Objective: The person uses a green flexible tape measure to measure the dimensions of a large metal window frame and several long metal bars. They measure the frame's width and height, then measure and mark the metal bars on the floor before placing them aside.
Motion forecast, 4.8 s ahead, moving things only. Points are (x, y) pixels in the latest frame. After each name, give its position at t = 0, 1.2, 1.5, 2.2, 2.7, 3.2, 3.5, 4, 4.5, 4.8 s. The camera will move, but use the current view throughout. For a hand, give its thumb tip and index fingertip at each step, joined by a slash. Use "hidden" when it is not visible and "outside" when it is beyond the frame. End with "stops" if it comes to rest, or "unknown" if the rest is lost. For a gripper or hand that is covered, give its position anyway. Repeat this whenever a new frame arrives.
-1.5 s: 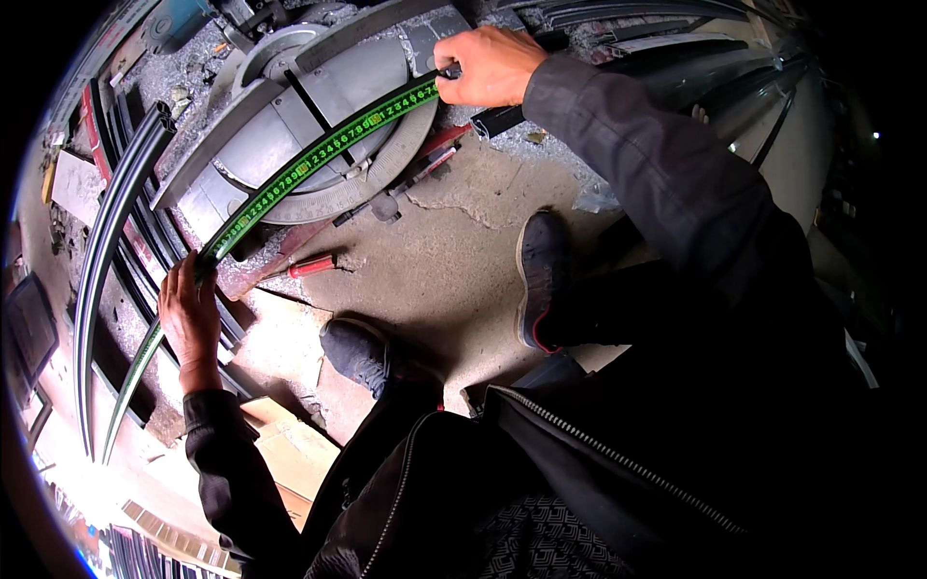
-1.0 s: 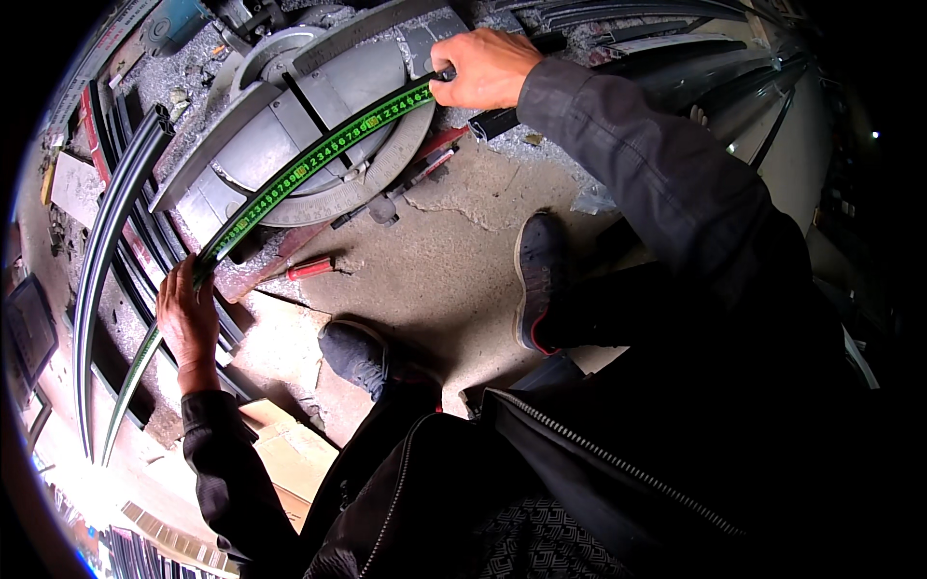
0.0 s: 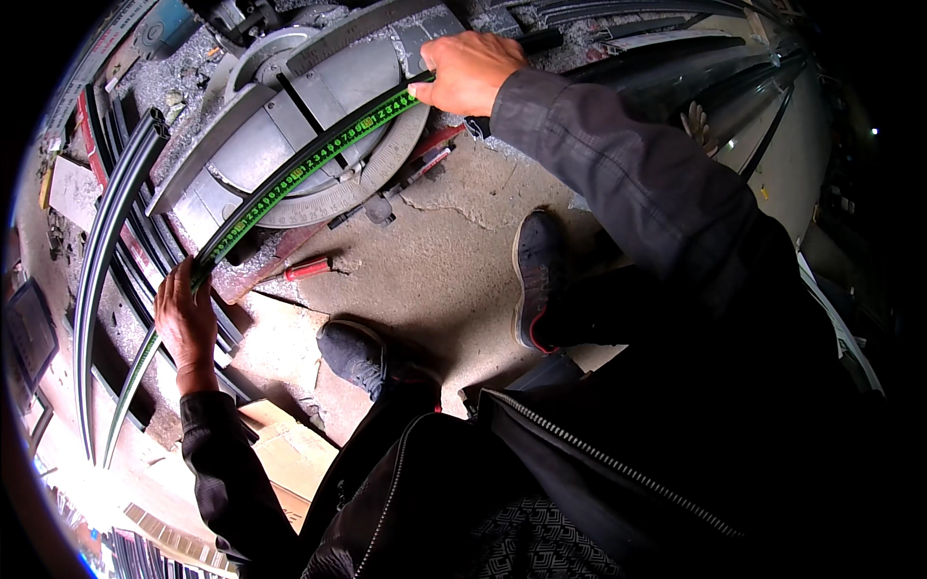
green tape measure: (297, 175) (280, 195) (279, 193) (271, 190) (260, 228) (308, 300) (319, 314) (313, 315) (300, 318) (300, 318)
long black metal bar: (311, 151) (294, 168) (286, 173) (276, 171) (249, 211) (249, 211) (249, 211) (263, 203) (357, 185) (424, 147)
left hand: (203, 277)/(190, 256) (194, 291)/(179, 272) (194, 291)/(180, 273) (190, 292)/(176, 273) (190, 310)/(173, 280) (243, 362)/(235, 355) (271, 366)/(255, 354) (175, 320)/(156, 303) (193, 329)/(183, 330) (202, 340)/(193, 344)
right hand: (420, 87)/(438, 64) (394, 104)/(418, 83) (396, 101)/(416, 81) (397, 101)/(404, 99) (394, 149)/(421, 133) (436, 228)/(454, 202) (449, 235)/(461, 212) (449, 234)/(447, 202) (300, 263)/(281, 216) (371, 207)/(378, 189)

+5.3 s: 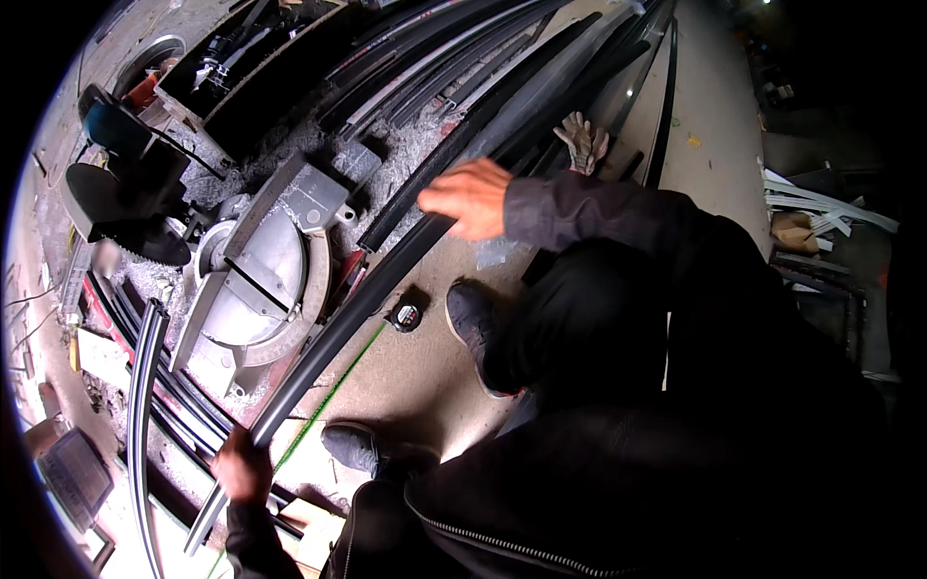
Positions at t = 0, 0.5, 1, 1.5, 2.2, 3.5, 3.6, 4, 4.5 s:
long black metal bar: (388, 275) (479, 207) (519, 183) (532, 188) (558, 167) (576, 160) (569, 180) (584, 166) (584, 166)
long black metal bar: (463, 133) (463, 133) (463, 133) (463, 133) (484, 120) (511, 143) (504, 165) (497, 193) (457, 193)
left hand: (259, 444)/(250, 444) (260, 447)/(249, 444) (391, 326)/(374, 322) (415, 336)/(396, 328) (433, 238)/(411, 220) (465, 262)/(455, 268) (466, 260)/(456, 269) (484, 268)/(471, 283) (355, 399)/(336, 387)
right hand: (458, 213)/(449, 196) (540, 173)/(528, 150) (483, 223)/(478, 213) (531, 193)/(524, 182) (505, 217)/(508, 222) (531, 192)/(535, 205) (531, 198)/(539, 210) (518, 157)/(507, 170) (474, 134)/(476, 148)

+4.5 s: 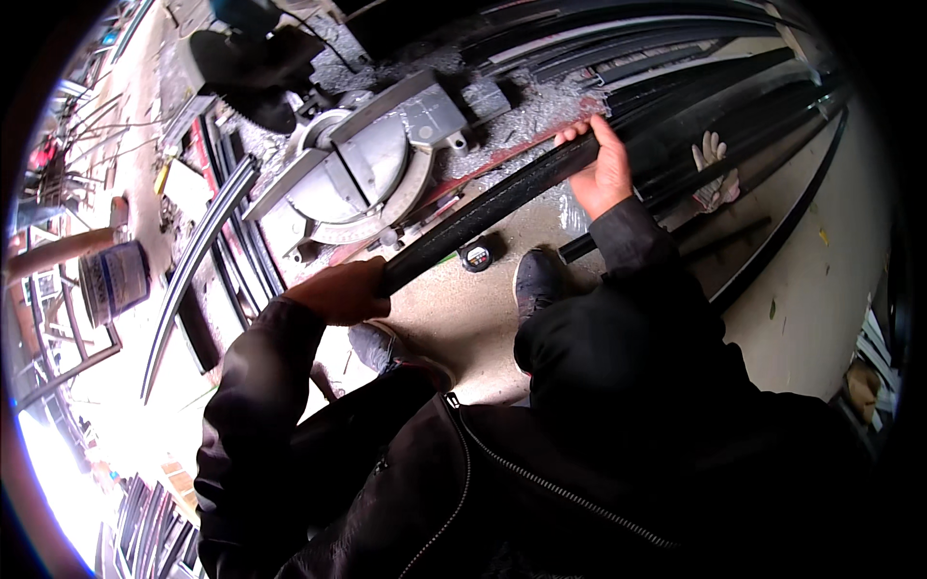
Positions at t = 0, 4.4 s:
long black metal bar: (565, 162) (320, 168)
left hand: (384, 305)/(373, 287) (234, 316)/(231, 314)
right hand: (597, 110)/(593, 124) outside

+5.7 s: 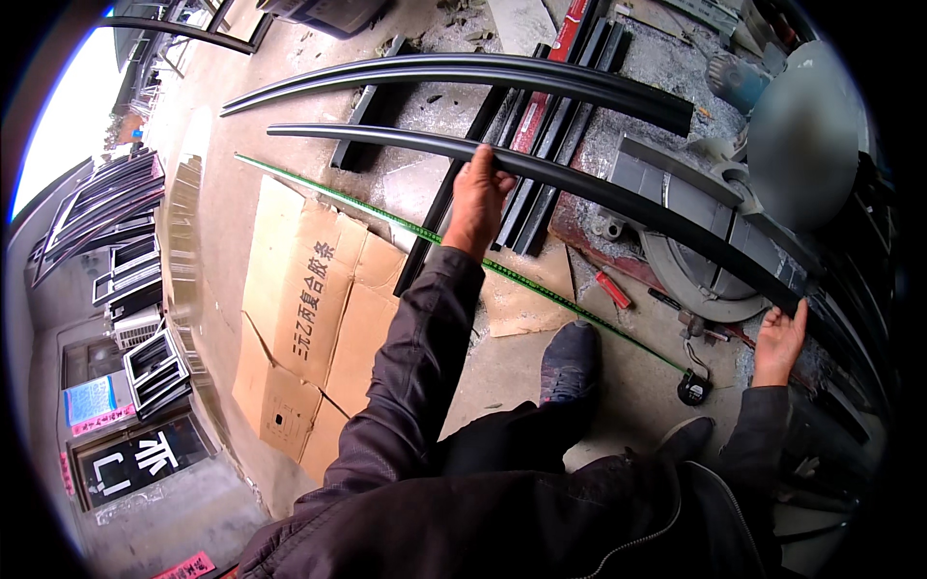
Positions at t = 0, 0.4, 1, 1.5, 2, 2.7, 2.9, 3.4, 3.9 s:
green tape measure: (435, 239) (435, 239) (435, 239) (625, 311) (454, 252) (578, 282) (598, 299) (613, 291) (558, 224)
long black metal bar: (594, 190) (568, 188) (581, 200) (570, 190) (542, 187) stops
left hand: (485, 149)/(495, 157) (463, 151)/(475, 159) (539, 172)/(550, 177) (535, 171)/(547, 177) (542, 178)/(556, 189) (486, 181)/(502, 195) (424, 201)/(429, 203) (404, 207)/(415, 206) (432, 190)/(437, 185)
right hand: (802, 304)/(792, 293) (770, 281)/(759, 276) (698, 242)/(679, 252) (699, 372)/(716, 360) (681, 393)/(694, 362) (716, 376)/(717, 369) (721, 371)/(722, 365) (733, 361)/(734, 356) (770, 344)/(771, 339)

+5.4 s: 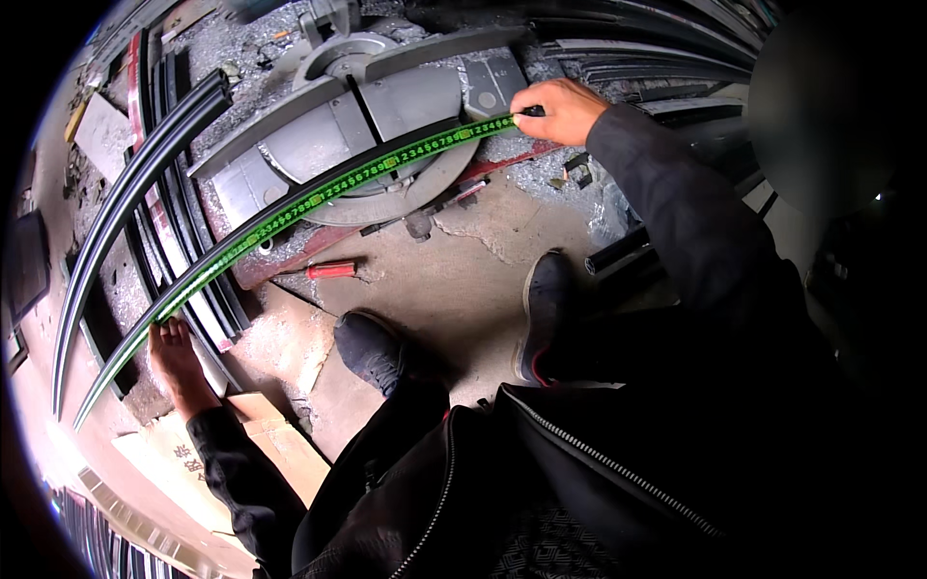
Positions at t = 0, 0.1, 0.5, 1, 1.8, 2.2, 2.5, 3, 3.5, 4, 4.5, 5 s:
green tape measure: (297, 211) (303, 207) (316, 235) (340, 311) (601, 319) stops
long black metal bar: (253, 224) (253, 224) (253, 224) (253, 224) (267, 211) (354, 189) (579, 54) (650, 94) (679, 158) (684, 204) (689, 215) (686, 260)
left hand: (151, 328)/(158, 314) (152, 322)/(160, 312) (153, 352)/(161, 342) (200, 389)/(204, 390) (189, 289)/(179, 287) (233, 302)/(216, 298) (170, 345)/(157, 333) (373, 247)/(336, 251) (471, 275)/(445, 266) (607, 248)/(592, 233) (602, 259)/(595, 239) (527, 306)/(512, 293)
right hand: (524, 121)/(524, 110) (526, 123)/(525, 112) (517, 150)/(512, 140) (503, 232)/(504, 226) (415, 251)/(425, 228) (433, 196)/(394, 222) (788, 91)/(766, 101) (689, 127)/(669, 132) (697, 161)/(695, 167) (683, 194)/(677, 201) (652, 212)/(645, 221) (654, 249)/(650, 255)

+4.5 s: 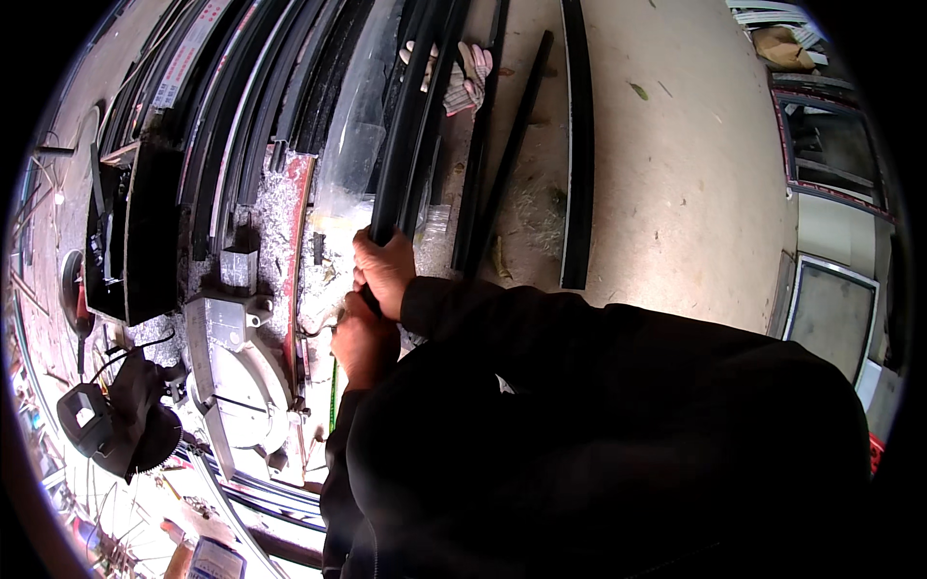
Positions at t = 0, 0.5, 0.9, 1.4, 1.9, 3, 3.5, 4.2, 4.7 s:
long black metal bar: (440, 80) (440, 80) (440, 80) (440, 80) (440, 80) (443, 102) (496, 101) hidden hidden
long black metal bar: (397, 159) (481, 158) (481, 142) (486, 96) (495, 69) (473, 110) (473, 110) hidden hidden
left hand: (382, 308)/(361, 306) (380, 392)/(370, 390) (395, 408)/(387, 404) (391, 401)/(385, 402) (390, 381)/(386, 385) (393, 390)/(389, 391) (390, 396)/(387, 396) (386, 405)/(385, 406) (384, 393)/(381, 396)
right hand: (356, 233)/(365, 244) (450, 191)/(458, 196) (460, 203)/(472, 204) (459, 214)/(484, 204) (455, 221)/(484, 211) (407, 238)/(428, 231) (475, 211)/(494, 205) (373, 161)/(361, 151) (396, 141)/(375, 135)

